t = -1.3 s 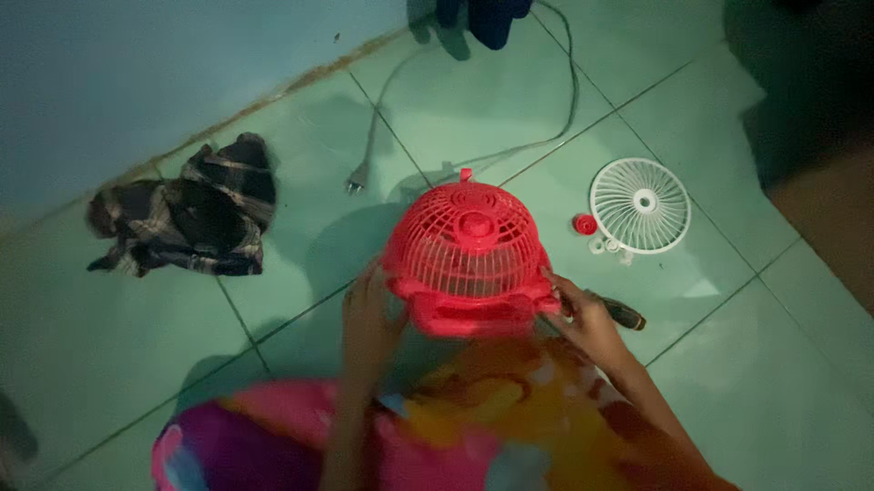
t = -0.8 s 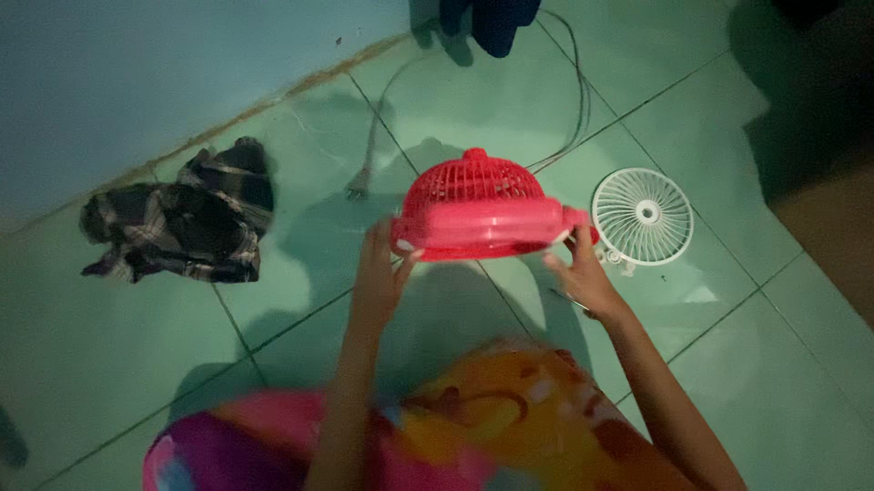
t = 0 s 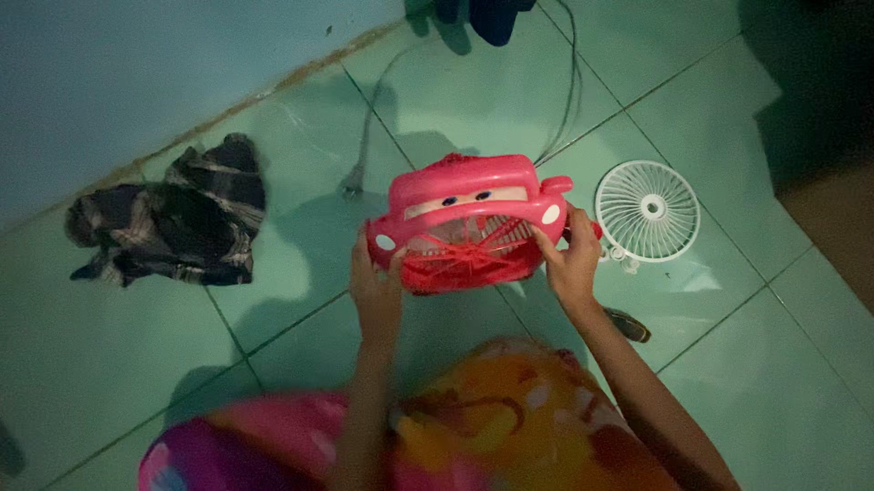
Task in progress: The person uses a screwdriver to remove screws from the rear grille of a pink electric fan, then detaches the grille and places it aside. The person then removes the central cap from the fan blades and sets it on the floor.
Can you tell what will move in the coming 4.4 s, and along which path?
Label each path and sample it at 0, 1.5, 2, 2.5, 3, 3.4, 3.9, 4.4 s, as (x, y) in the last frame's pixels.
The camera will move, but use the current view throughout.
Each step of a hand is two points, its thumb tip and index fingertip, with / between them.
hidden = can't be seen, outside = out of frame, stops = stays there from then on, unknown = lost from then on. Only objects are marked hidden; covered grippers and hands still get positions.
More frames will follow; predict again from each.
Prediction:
pink car-shaped electric fan: (467, 225) (469, 257) stops
small white oval plastic piece: (631, 265) (631, 265) (628, 264) (515, 259) (477, 262) stops
left hand: (401, 247)/(366, 221) (397, 239)/(379, 218) (398, 233)/(377, 211) (479, 284)/(457, 243) (477, 284)/(454, 244) (470, 286)/(454, 252) (470, 289)/(455, 256) (480, 279)/(474, 252)
right hand: (534, 226)/(554, 203) (633, 278)/(653, 263) (625, 267)/(635, 259) (522, 270)/(524, 245) (482, 274)/(484, 254) stops

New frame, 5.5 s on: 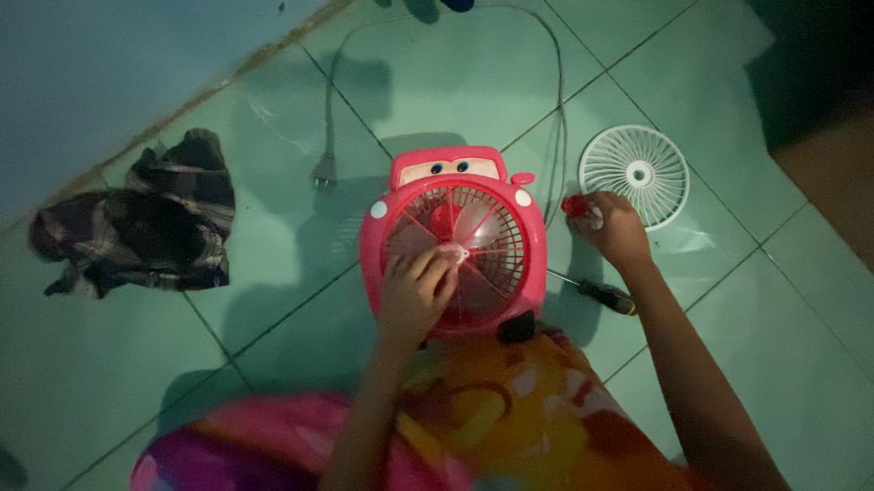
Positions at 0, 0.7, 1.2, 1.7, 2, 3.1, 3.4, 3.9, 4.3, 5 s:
round red cap: (575, 206) (587, 211) (520, 260) (498, 264) (487, 265) (487, 268) (489, 269) (489, 268) (494, 269) (581, 253)
black and yellow screwdriver: (598, 292) (598, 292) (598, 292) (598, 292) (601, 287) (623, 288) (615, 288) (623, 288) (635, 283) (737, 276)
left hand: (454, 271)/(453, 255) (464, 271)/(449, 248) (521, 265)/(518, 241) (499, 268)/(498, 248) (488, 267)/(488, 249) (489, 269)/(486, 254) (491, 270)/(490, 255) (490, 269)/(488, 254) (495, 272)/(493, 256) (585, 258)/(583, 235)
right hand: (574, 224)/(588, 199) (583, 228)/(600, 206) (530, 286)/(526, 245) (578, 280)/(598, 228) (613, 313)/(629, 285) (651, 289)/(655, 287) (638, 287)/(647, 282) (649, 284)/(658, 279) (667, 280)/(669, 281) (801, 285)/(773, 289)

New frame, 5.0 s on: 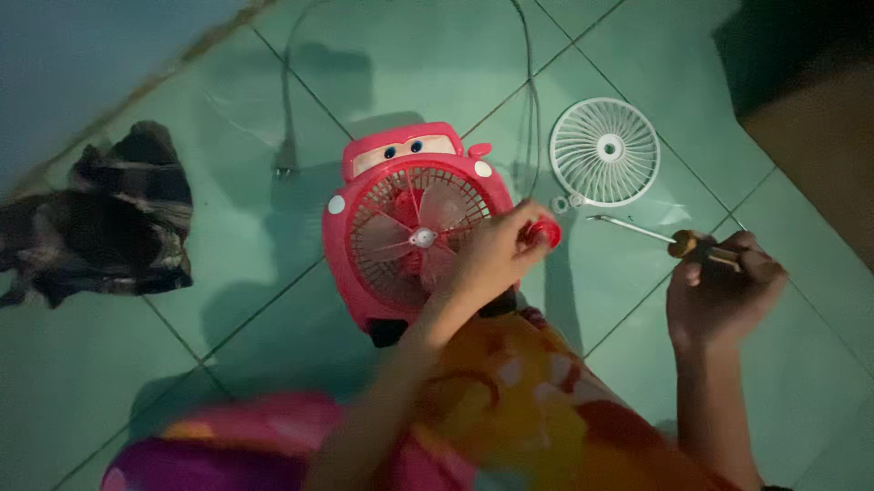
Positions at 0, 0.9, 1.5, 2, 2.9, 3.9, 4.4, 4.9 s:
round red cap: (544, 233) (553, 246) (557, 252) stops
black and yellow screwdriver: (694, 247) (712, 237) (676, 244) (680, 244) (709, 246) (703, 245) (702, 245) (695, 246)
left hand: (549, 239)/(546, 216) (580, 239)/(583, 204) (606, 227)/(604, 195) (596, 223)/(595, 208) (573, 224)/(570, 221) (562, 232)/(561, 227) (555, 208)/(548, 213) (611, 240)/(614, 199)
right hand: (757, 253)/(731, 258) (754, 249)/(728, 266) (711, 248)/(688, 252) (714, 247)/(694, 258) (741, 255)/(723, 273) (733, 259)/(712, 268) (732, 259)/(711, 264) (722, 257)/(700, 264)

